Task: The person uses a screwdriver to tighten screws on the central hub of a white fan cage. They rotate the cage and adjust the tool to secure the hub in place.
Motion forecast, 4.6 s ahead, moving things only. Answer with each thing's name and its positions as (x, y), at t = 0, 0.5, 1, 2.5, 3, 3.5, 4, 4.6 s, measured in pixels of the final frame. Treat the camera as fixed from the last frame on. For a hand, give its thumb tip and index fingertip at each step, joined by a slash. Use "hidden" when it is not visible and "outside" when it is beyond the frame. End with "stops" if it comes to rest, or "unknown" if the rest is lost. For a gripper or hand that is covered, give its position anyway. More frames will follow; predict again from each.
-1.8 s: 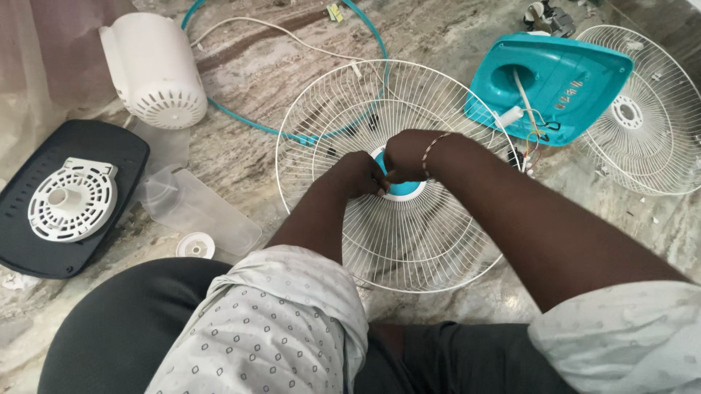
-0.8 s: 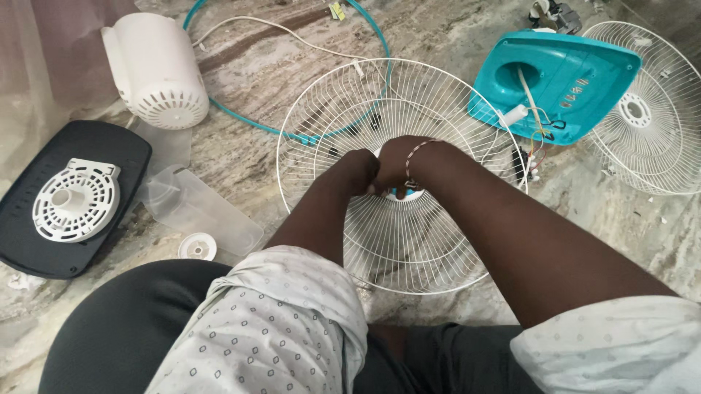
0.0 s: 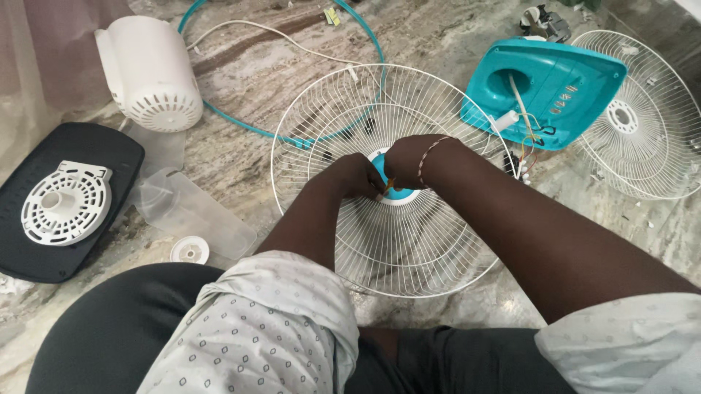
right hand: (400, 190)/(395, 181) (374, 164)/(402, 182) (390, 185)/(400, 175) (397, 190)/(408, 187) (395, 192)/(407, 190) (402, 191)/(405, 189) (396, 187)/(395, 183) (397, 174)/(411, 186)

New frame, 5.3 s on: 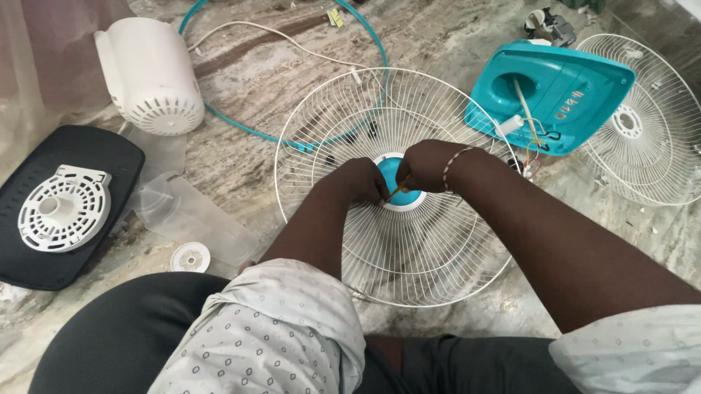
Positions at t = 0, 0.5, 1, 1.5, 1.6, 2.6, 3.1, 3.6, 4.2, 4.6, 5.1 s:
right hand: (408, 190)/(401, 185) (390, 192)/(403, 186) (404, 191)/(419, 197) (402, 188)/(416, 191) (401, 189)/(417, 190) (398, 192)/(410, 187) (399, 191)/(408, 190) (396, 194)/(407, 184) (390, 199)/(392, 194) (383, 191)/(404, 190) (401, 191)/(406, 184)

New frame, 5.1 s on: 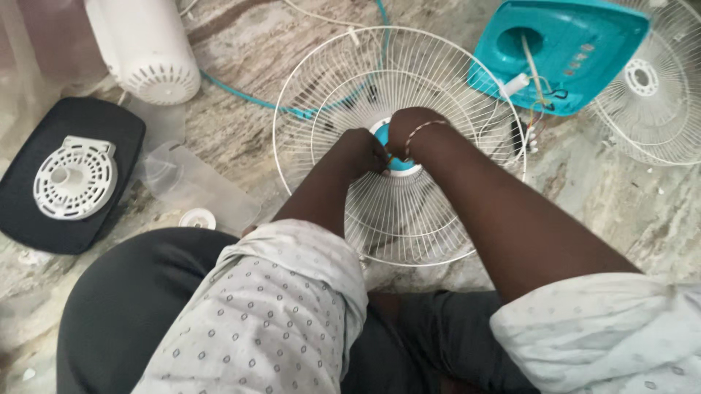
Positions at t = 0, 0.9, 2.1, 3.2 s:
small yellow-handled screwdriver: (390, 158) hidden hidden (451, 153)
left hand: (384, 176)/(383, 161) (375, 168)/(370, 151) (381, 185)/(376, 165) (384, 151)/(365, 136)
right hand: (401, 155)/(405, 148) (377, 161)/(381, 158) (390, 167)/(390, 168) (444, 159)/(454, 152)

